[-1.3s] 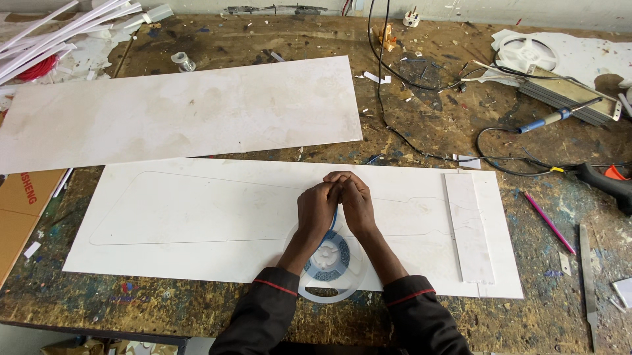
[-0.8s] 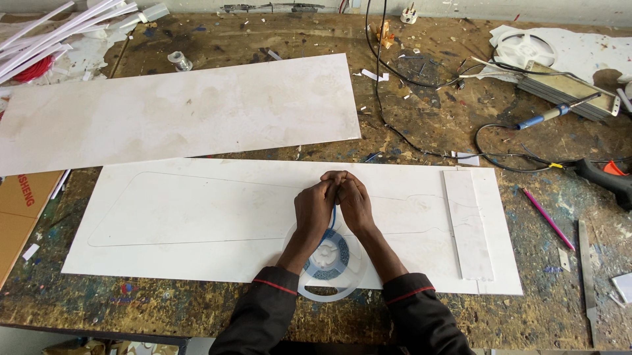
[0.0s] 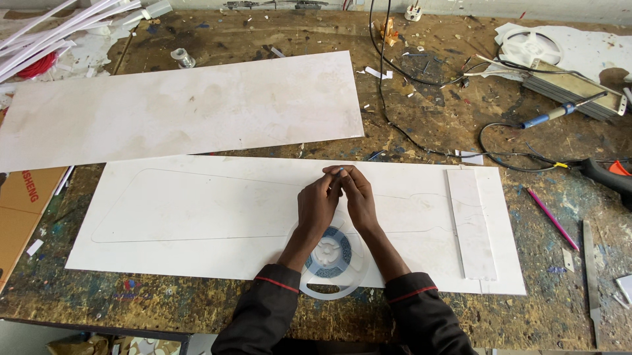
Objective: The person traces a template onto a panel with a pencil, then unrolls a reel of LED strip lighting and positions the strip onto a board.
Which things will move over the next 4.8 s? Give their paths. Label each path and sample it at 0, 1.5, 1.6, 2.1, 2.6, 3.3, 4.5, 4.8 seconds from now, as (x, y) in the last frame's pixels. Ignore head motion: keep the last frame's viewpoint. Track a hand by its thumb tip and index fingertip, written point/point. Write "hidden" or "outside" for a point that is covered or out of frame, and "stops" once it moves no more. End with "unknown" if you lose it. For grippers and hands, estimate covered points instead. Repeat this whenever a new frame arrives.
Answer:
blue-backed LED strip: (336, 181) (335, 197) (335, 199) (333, 205) (333, 206) stops
left hand: (340, 177)/(341, 186) (337, 176)/(342, 171) stops

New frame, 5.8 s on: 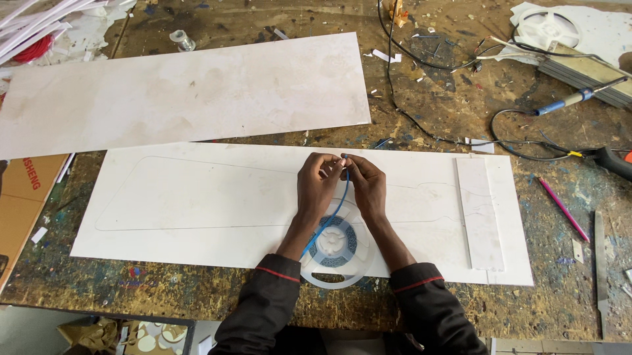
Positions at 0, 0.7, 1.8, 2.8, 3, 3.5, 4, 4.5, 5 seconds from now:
blue-backed LED strip: (340, 205) (335, 209) (333, 211) stops

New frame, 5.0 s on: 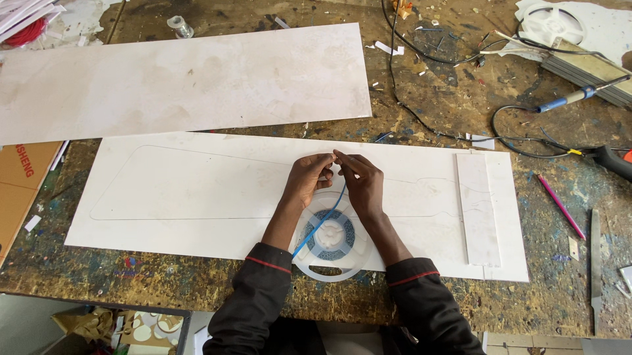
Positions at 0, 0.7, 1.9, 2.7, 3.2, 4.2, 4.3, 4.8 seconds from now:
blue-backed LED strip: (330, 209) (320, 207) (325, 188) (317, 207) (319, 206) (287, 256) (326, 214) (282, 229)
left hand: (336, 157)/(334, 161) (336, 159)/(339, 160) (338, 168)/(334, 153) (336, 168)/(342, 164) (338, 169)/(344, 167) (312, 260)/(301, 223) (337, 248)/(326, 211) (276, 185)/(298, 172)
right hand: (342, 162)/(336, 148) (344, 155)/(340, 153) (376, 142)/(371, 152) (373, 151)/(360, 150) (357, 152)/(350, 150) (345, 198)/(343, 191) (330, 208)/(328, 197) (306, 254)/(317, 210)

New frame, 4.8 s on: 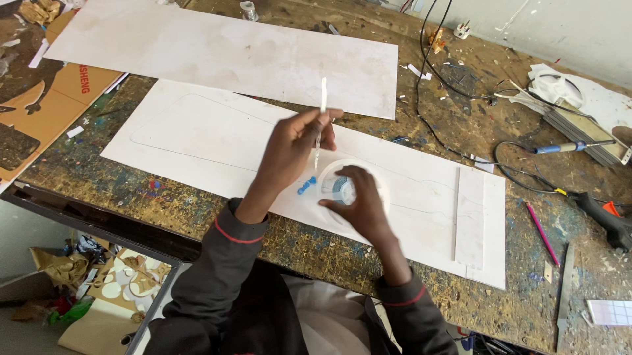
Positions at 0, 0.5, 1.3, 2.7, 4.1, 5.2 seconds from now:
clear plastic LED reel: (350, 191) (375, 170) (387, 191) (385, 163) (344, 179) (384, 232)
blue-backed LED strip: (317, 158) (274, 104) (305, 148) (298, 179) (232, 180) (197, 149)
left hand: (325, 116)/(342, 115) (200, 22)/outside (346, 165)/(350, 154) (249, 138)/(249, 123) (316, 206)/(309, 190) (170, 154)/(171, 146)
right hand: (319, 207)/(337, 172) (408, 186)/(401, 184) (349, 205)/(372, 185) (405, 202)/(423, 176) (336, 221)/(345, 187) (456, 219)/(455, 215)

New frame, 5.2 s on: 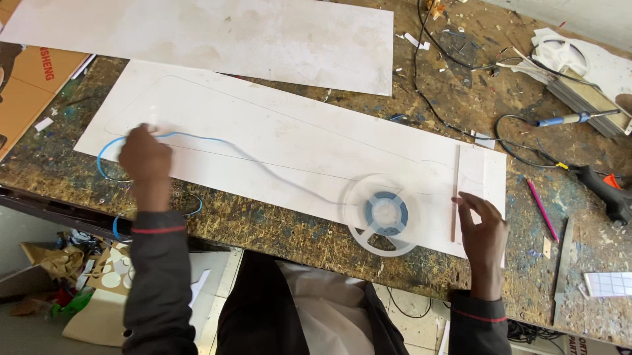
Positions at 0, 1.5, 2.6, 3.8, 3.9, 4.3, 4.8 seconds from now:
clear plastic LED reel: (384, 214) (401, 166) (398, 150) (338, 194) (339, 196) (353, 194) (353, 195)
blue-backed LED strip: (183, 135) (142, 106) (184, 170) (169, 131) (171, 136) stops
left hand: (155, 142)/(154, 133) (212, 112)/(207, 113) (355, 188)/(349, 189) (289, 191)/(291, 174) (307, 203)/(296, 192) (283, 206)/(277, 205) (266, 178)/(260, 179)
right hand: (460, 199)/(458, 194) (467, 205)/(440, 200) (383, 190)/(381, 172) (335, 240)/(339, 203) (333, 244)/(331, 215) (389, 228)/(377, 210) (344, 235)/(356, 207)

